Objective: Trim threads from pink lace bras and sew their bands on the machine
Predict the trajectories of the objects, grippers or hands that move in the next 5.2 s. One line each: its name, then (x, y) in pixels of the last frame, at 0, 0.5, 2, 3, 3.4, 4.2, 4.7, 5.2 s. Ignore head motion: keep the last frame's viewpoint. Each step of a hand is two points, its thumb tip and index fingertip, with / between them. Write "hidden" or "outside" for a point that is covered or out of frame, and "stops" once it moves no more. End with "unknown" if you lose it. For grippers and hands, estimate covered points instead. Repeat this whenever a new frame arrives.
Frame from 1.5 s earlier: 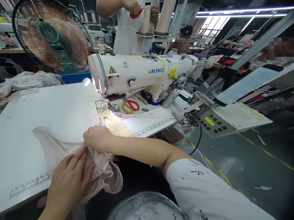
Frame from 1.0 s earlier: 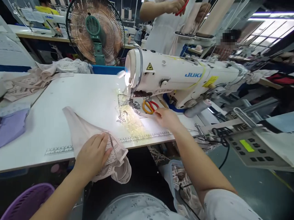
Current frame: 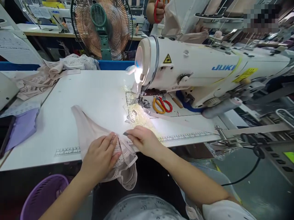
pink lace bra with strap: (108, 150) (107, 148) (106, 149) (116, 158) (122, 159) (120, 155) (118, 161) (116, 155)
small grey metal tool: (126, 134) (116, 134) hidden hidden hidden hidden (246, 194) (180, 113)
left hand: (119, 151)/(117, 137) (119, 150)/(117, 138) (118, 151)/(117, 139) (108, 151)/(115, 140) (122, 152)/(119, 139) (119, 143)/(121, 132) (115, 141)/(114, 128) (114, 140)/(114, 128)
right hand: (129, 136)/(125, 135) (120, 137)/(116, 133) (124, 136)/(122, 137) (155, 127)/(154, 127) (129, 139)/(130, 137) (162, 117)/(160, 117) (227, 189)/(231, 196) (177, 111)/(172, 106)

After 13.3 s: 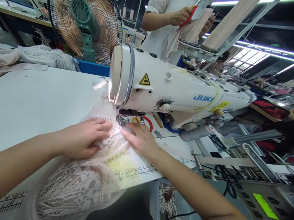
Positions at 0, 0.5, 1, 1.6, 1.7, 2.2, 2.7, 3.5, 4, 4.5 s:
pink lace bra with strap: (85, 165) (82, 169) (79, 157) (81, 151) (81, 150) (81, 144) (78, 139) (65, 118) (65, 115) (65, 112)
left hand: (99, 144)/(110, 140) (109, 145)/(119, 144) (105, 136)/(118, 139) (107, 136)/(118, 135) (107, 133)/(117, 133) (105, 120)/(116, 125) (108, 113)/(114, 114) (63, 88)/(75, 91) unknown
right hand: (130, 136)/(122, 131) (124, 146)/(120, 147) (122, 145)/(116, 138) (124, 145)/(118, 138) (124, 145)/(118, 138) (123, 146)/(117, 139) (123, 146)/(117, 139) (132, 133)/(127, 132) (138, 131)/(132, 130) (141, 127)/(141, 124)

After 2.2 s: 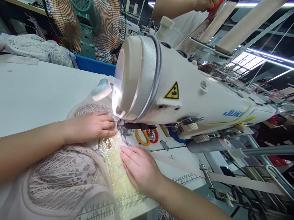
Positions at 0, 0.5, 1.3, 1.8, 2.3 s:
pink lace bra with strap: (73, 162) (70, 155) (54, 127) (54, 123) (55, 119)
left hand: (104, 129)/(116, 134) (108, 120)/(114, 121) (51, 89)/(68, 93) unknown
right hand: (126, 163)/(119, 153) (126, 164)/(118, 153) (137, 148)/(131, 147) (144, 146)/(137, 145) (145, 137)/(146, 133)

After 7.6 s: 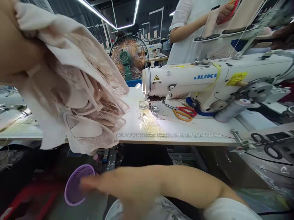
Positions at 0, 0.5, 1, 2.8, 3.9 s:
bundle of pink lace bras: hidden hidden (156, 177) (162, 173) (162, 173)

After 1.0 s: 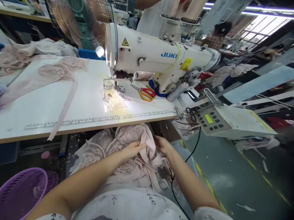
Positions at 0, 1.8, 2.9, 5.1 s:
bundle of pink lace bras: (122, 156) (126, 151) stops
pink lace bra with wide band: hidden (75, 93) (76, 95) (101, 87)
left hand: (146, 141)/(146, 143) (49, 84)/(58, 81) (112, 99)/(113, 94) unknown

